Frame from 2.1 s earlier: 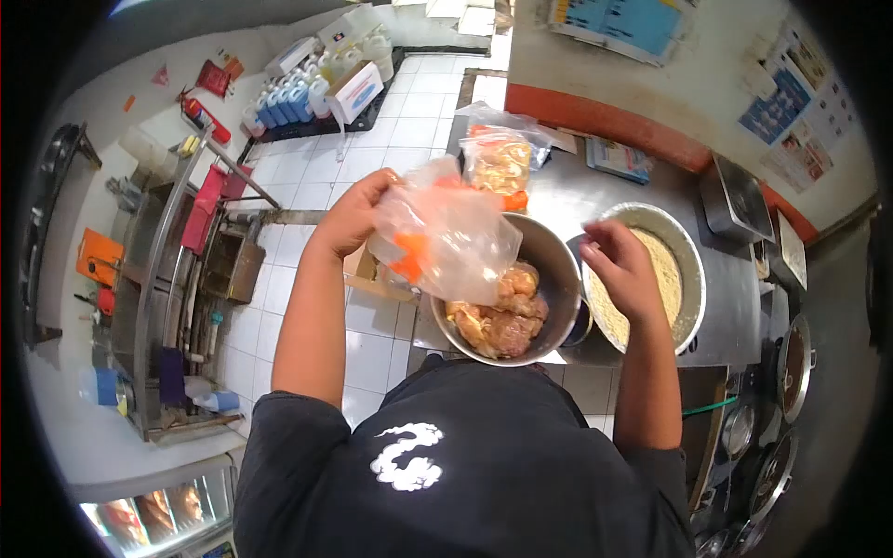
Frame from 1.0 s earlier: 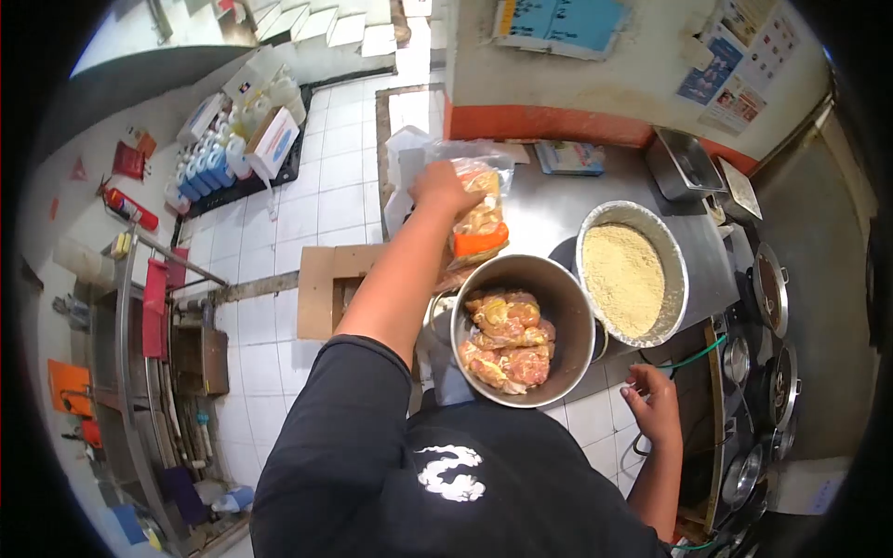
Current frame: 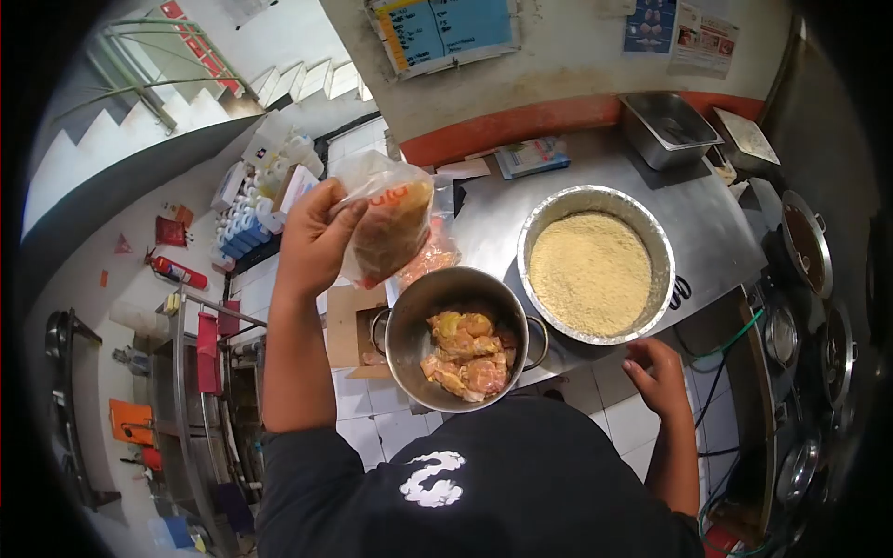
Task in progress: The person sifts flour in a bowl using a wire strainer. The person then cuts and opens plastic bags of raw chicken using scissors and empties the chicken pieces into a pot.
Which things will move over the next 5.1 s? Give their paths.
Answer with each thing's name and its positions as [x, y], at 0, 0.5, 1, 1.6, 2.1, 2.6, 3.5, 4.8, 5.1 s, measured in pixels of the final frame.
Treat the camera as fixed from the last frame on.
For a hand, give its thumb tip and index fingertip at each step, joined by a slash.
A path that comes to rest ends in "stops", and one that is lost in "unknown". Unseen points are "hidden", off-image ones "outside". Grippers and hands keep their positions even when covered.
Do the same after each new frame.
clear plastic chicken bag with orange label: [386, 216] [450, 344] [436, 344] [460, 361] [476, 345] [450, 346] [454, 359] [442, 359] [428, 353]
clear plastic chicken bag with orange label: [433, 251] [416, 226] [380, 260] [425, 304] [488, 327] [466, 333] [468, 343] [449, 343] [430, 327]
black-handled scissors: [679, 292] [679, 292] [679, 292] [679, 292] [679, 292] [677, 286] [559, 353] [472, 356] [406, 333]
left hand: [361, 203]/[356, 210] [427, 362]/[423, 355] [408, 323]/[399, 300] [416, 337]/[416, 337] [462, 313]/[458, 313] [443, 337]/[427, 333] [440, 366]/[445, 353] [435, 312]/[433, 305] [267, 260]/[269, 256]
right hand: [626, 366]/[632, 349] [433, 236]/[459, 207] [396, 237]/[390, 229] [460, 300]/[455, 296] [602, 236]/[594, 219] [676, 290]/[682, 282] [577, 371]/[556, 330] [469, 340]/[470, 330] [458, 344]/[433, 320]

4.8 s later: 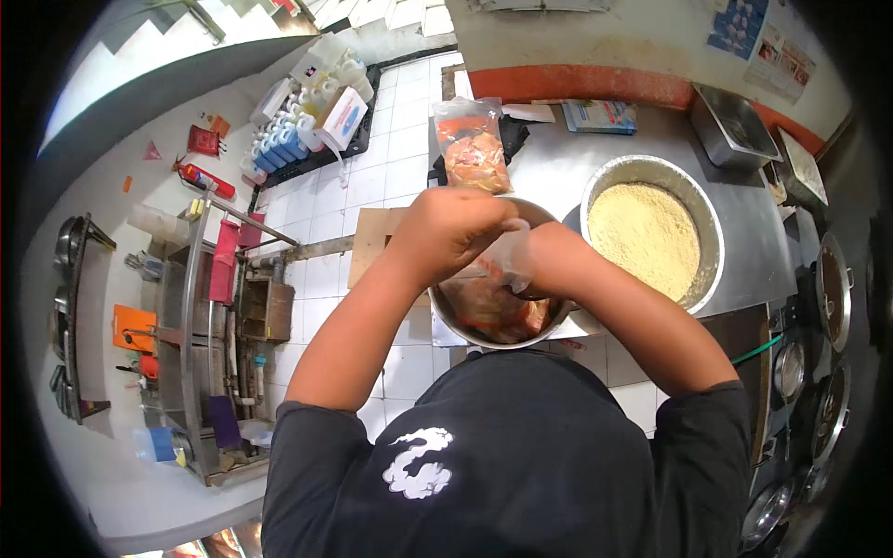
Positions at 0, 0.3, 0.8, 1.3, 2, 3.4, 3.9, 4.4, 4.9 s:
clear plastic chicken bag with orange label: [486, 290] [471, 281] [471, 281] [471, 281] [507, 291] [493, 290] [473, 280] [357, 202] [394, 256]
clear plastic chicken bag with orange label: [494, 276] [476, 256] [476, 256] [476, 256] hidden hidden hidden hidden hidden
black-handled scissors: [525, 290] [466, 251] [661, 396] [716, 375] [713, 290] [711, 308] [711, 308] hidden hidden
clear plastic bag top piece: hidden [332, 167] [378, 271] [339, 234] hidden hidden hidden hidden hidden
left hand: [507, 228]/[507, 220] [331, 134]/[334, 131] [368, 265]/[362, 266] [407, 237]/[401, 207] [518, 263]/[501, 262] [477, 311]/[474, 295] [483, 246]/[478, 227] [302, 199]/[308, 197] [371, 232]/[360, 233]
right hand: [520, 274]/[522, 264] [510, 275]/[488, 245] [641, 416]/[661, 387] [693, 390]/[704, 392] [708, 290]/[713, 287] [495, 238]/[504, 230] [490, 221]/[483, 191] [611, 224]/[621, 178] [645, 375]/[664, 349]

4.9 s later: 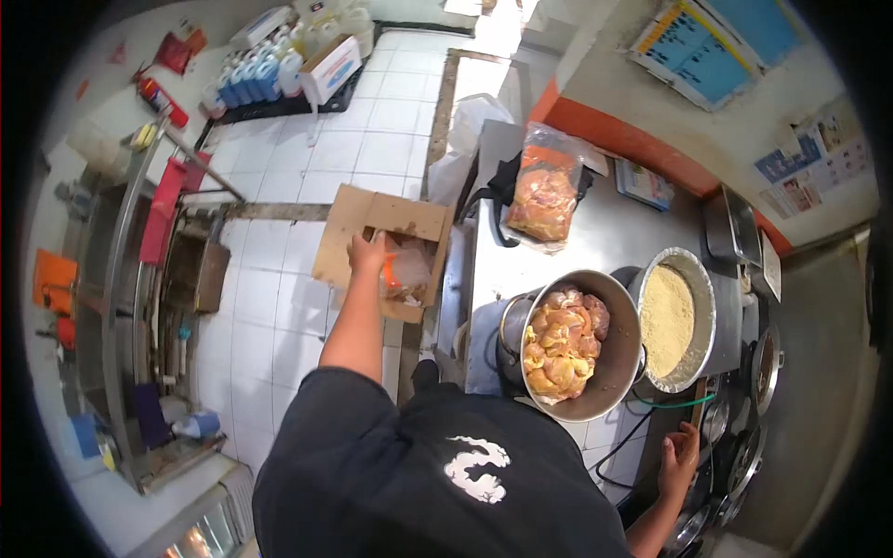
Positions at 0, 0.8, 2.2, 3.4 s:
clear plastic chicken bag with orange label: [544, 191] [599, 195] [639, 378] [650, 375]
black-handled scissors: hidden hidden [740, 375] [690, 360]
left hand: [381, 233]/[363, 229] [629, 180]/[616, 174] [662, 383]/[666, 376] [660, 320]/[666, 303]
right hand: [667, 441]/[683, 423] [630, 471]/[641, 462] [733, 385]/[743, 366] [674, 376]/[679, 350]

